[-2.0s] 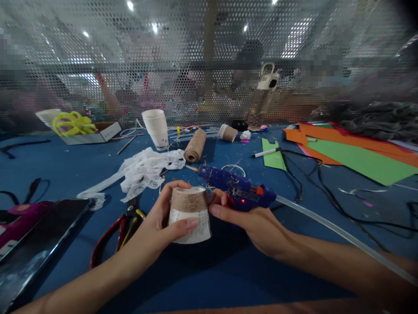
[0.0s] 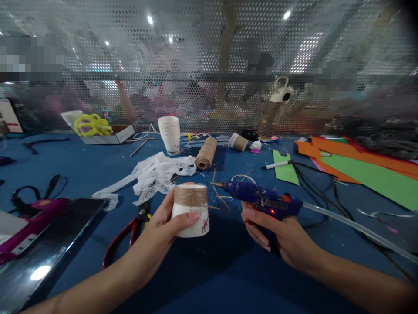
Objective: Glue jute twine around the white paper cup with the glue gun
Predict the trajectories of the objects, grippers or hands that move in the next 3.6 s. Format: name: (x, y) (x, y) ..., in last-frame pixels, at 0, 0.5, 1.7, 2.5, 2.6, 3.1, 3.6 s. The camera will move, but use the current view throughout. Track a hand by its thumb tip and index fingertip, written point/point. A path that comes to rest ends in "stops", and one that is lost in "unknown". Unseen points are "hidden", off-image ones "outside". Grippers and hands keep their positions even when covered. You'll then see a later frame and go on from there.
blue hot glue gun: (265, 200) (273, 221) (280, 233) (279, 233) (281, 235) stops
right hand: (242, 206)/(251, 226) (241, 227)/(252, 232) (255, 235)/(274, 243) (259, 233)/(277, 240) (259, 235)/(277, 241) stops

